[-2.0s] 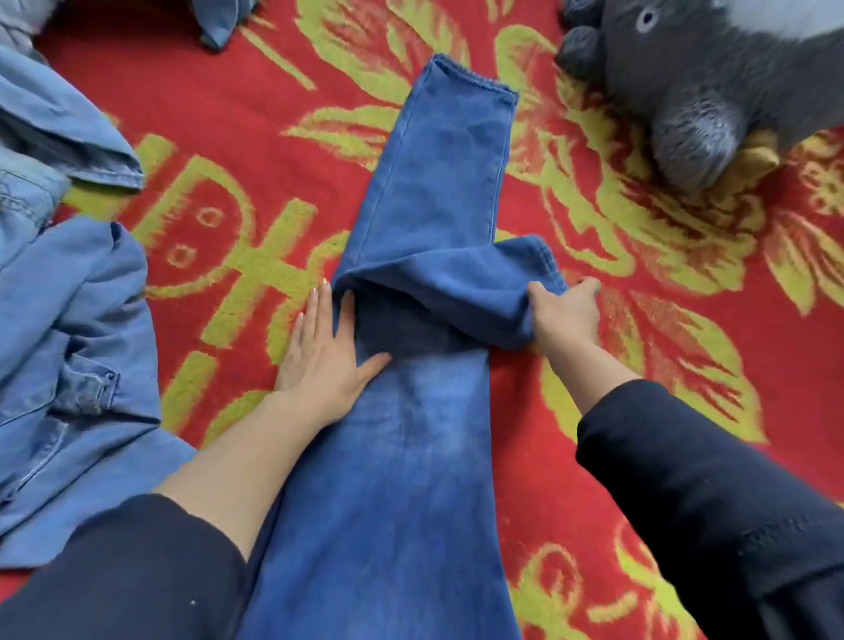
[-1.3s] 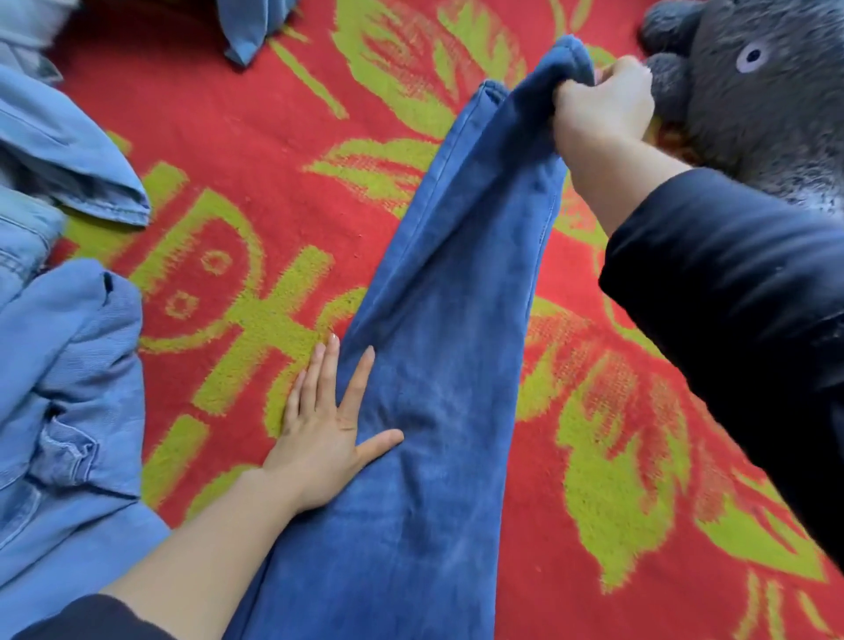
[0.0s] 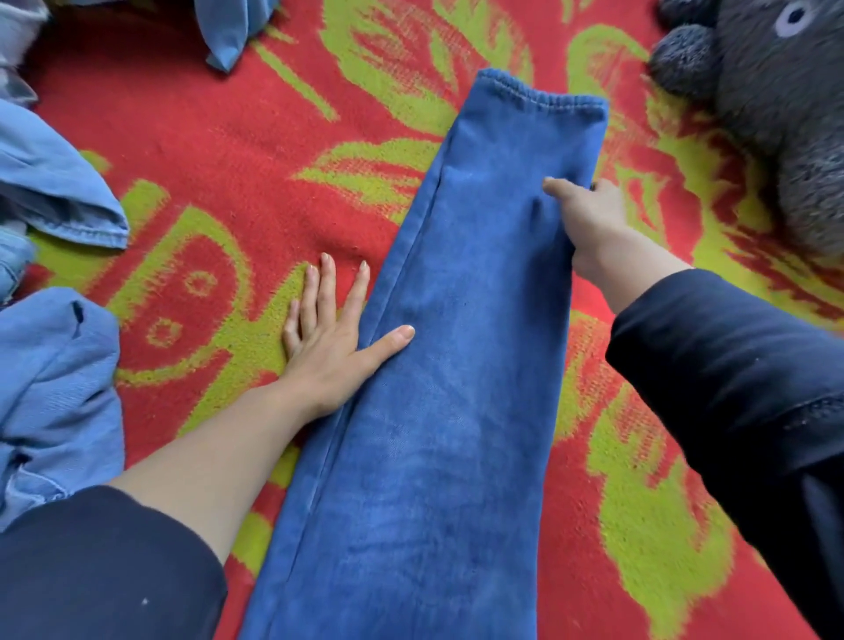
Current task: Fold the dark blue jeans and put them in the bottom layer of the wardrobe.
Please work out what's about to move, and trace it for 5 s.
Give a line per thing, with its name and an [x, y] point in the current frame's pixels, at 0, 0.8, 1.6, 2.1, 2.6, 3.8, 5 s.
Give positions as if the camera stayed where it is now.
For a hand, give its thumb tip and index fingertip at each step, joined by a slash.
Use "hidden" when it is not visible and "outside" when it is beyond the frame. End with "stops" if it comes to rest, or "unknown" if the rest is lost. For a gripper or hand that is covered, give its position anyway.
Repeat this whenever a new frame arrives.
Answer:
dark blue jeans: [442, 422] [398, 560] outside outside outside [447, 480] outside
left hand: [411, 333]/[365, 258] [325, 415]/[313, 416] outside unknown
right hand: [538, 177]/[552, 179] [504, 607]/[504, 612] outside outside outside outside/[458, 590] outside

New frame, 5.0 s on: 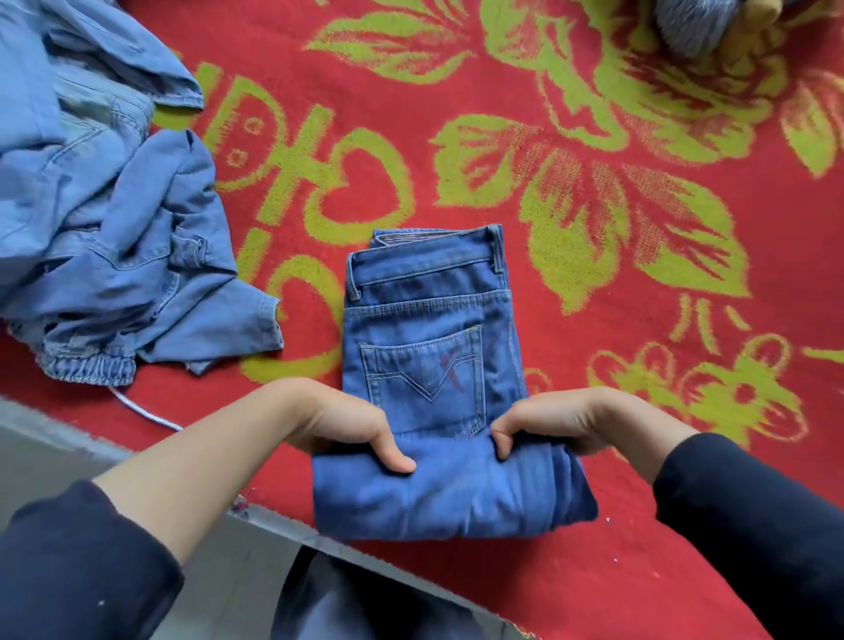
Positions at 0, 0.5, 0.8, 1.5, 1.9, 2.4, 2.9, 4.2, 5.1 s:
dark blue jeans: [435, 402] [443, 335] [444, 332] [443, 357] [342, 439] outside outside outside outside
left hand: [403, 481]/[394, 502] [420, 266]/[405, 265] [405, 248]/[403, 220] [409, 288]/[393, 272] [284, 463]/[281, 418] outside unknown
right hand: [503, 462]/[496, 476] [482, 274]/[497, 266] [469, 249]/[484, 223] [446, 299]/[457, 267] [376, 411]/[375, 378] outside outside outside outside

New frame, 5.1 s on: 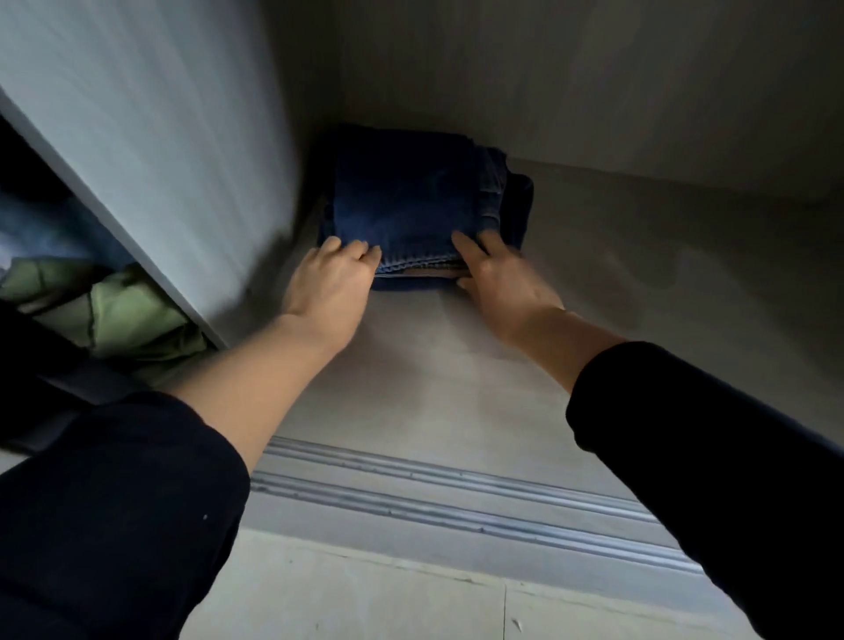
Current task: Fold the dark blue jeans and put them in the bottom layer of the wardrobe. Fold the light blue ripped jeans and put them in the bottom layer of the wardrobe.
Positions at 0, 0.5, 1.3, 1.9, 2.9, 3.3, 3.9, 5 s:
dark blue jeans: [415, 205] [407, 177] [429, 203] [429, 203] hidden hidden hidden hidden
left hand: [341, 276]/[372, 228] [375, 282]/[374, 222] unknown

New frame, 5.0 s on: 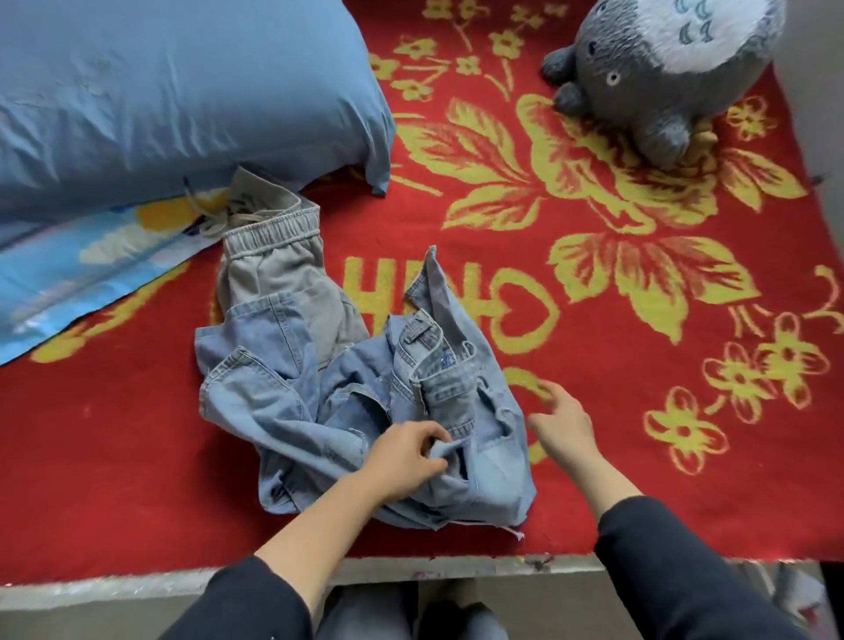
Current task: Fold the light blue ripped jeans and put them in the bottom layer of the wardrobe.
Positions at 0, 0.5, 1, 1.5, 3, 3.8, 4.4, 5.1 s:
light blue ripped jeans: [442, 396] [437, 406] [510, 437] outside outside [774, 419] [674, 409] [663, 414]
left hand: [445, 456]/[449, 441] [396, 340]/[373, 340] [463, 360]/[464, 360] outside unknown
right hand: [531, 416]/[535, 381] [468, 437]/[448, 418] [643, 454]/[614, 391] outside unknown

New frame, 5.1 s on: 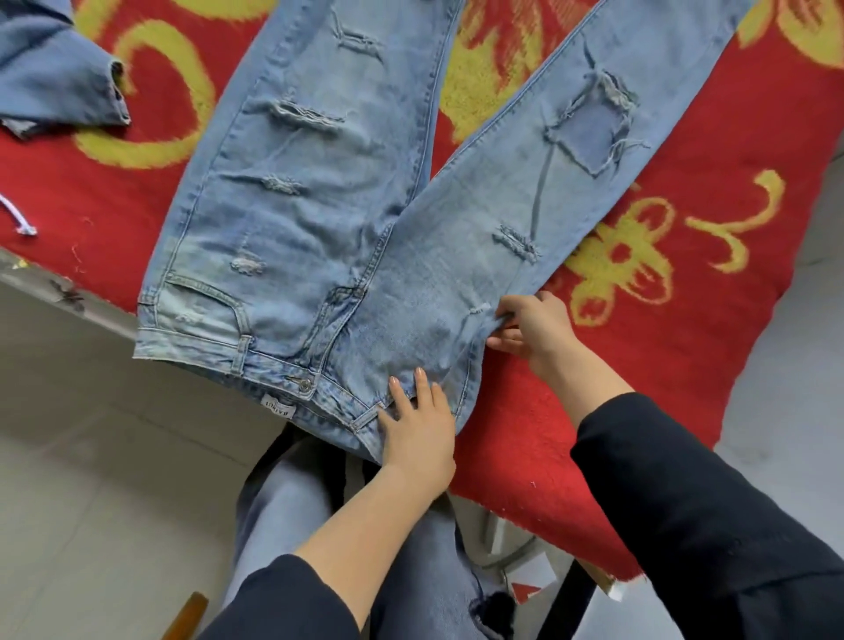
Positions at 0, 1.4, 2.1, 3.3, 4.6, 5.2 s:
light blue ripped jeans: [389, 238] [316, 144] [382, 68] [336, 84] [252, 298] [297, 158]
left hand: [438, 444]/[429, 377] [230, 155]/[204, 93] [330, 19]/outside [256, 72]/[259, 72] [134, 420]/[147, 426] [217, 103]/[199, 117]
right hand: [500, 314]/[507, 305] [351, 112]/[361, 104] outside [370, 132]/[405, 99] [310, 456]/[296, 459] [379, 161]/[386, 173]

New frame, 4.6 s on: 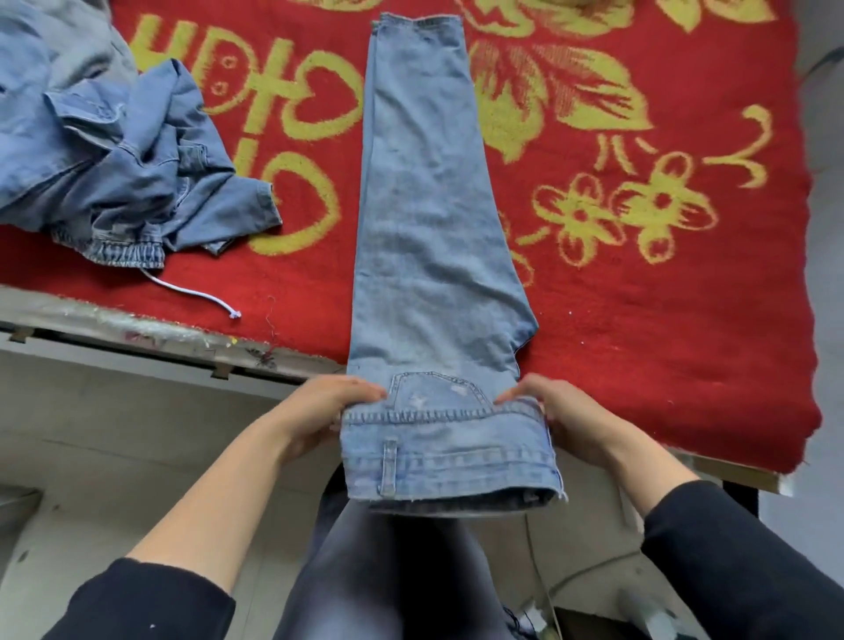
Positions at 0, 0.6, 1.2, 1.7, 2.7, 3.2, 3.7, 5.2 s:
light blue ripped jeans: [435, 290] [432, 193] [425, 114] [425, 136] [428, 150] [447, 219] [440, 216] [225, 283]
left hand: [382, 399]/[391, 401] [375, 175]/[369, 187] [366, 21]/[367, 32] [392, 156]/[391, 124] [411, 222]/[393, 222] [417, 238]/[422, 256] [402, 161]/[402, 164] [192, 318]/[196, 293]
right hand: [509, 394]/[493, 407] [486, 179]/[490, 186] [468, 30]/[477, 43] [469, 168]/[464, 150] [481, 210]/[502, 207] [500, 230]/[515, 216] [482, 156]/[481, 160] [255, 261]/[249, 247]

